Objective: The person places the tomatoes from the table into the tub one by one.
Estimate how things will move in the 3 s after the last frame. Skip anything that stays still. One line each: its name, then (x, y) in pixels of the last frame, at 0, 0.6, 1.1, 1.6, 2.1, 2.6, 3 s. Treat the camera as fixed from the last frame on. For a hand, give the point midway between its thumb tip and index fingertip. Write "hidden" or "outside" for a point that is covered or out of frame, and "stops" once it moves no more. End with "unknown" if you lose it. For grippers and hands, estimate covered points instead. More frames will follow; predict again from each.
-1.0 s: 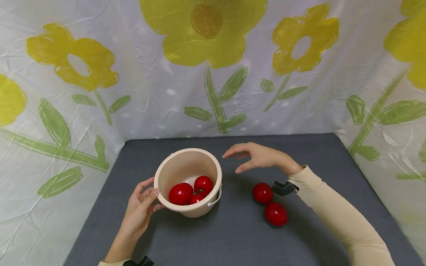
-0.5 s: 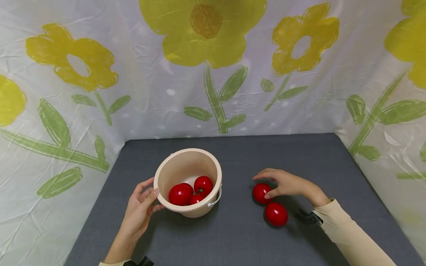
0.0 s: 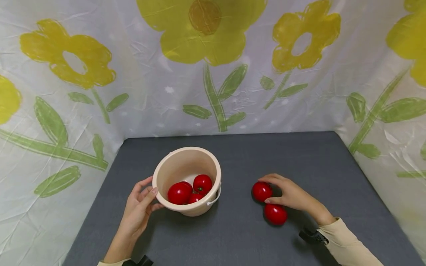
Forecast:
red tomato: (262, 192) (261, 192) (260, 192) (259, 191) (252, 174) (227, 152) (200, 146)
right hand: (258, 190) (254, 191) (254, 191) (253, 191) (247, 175) (221, 154) (194, 147)

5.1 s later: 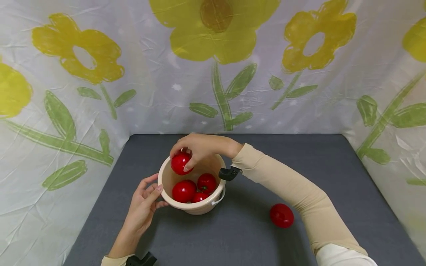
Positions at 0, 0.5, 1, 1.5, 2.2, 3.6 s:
red tomato: (182, 163) (195, 172) stops
red tomato: (282, 216) (282, 216) (282, 216) (282, 216) (282, 215) (189, 158)
right hand: (175, 164) (176, 163) (189, 152) (241, 172) (272, 212) (182, 154)

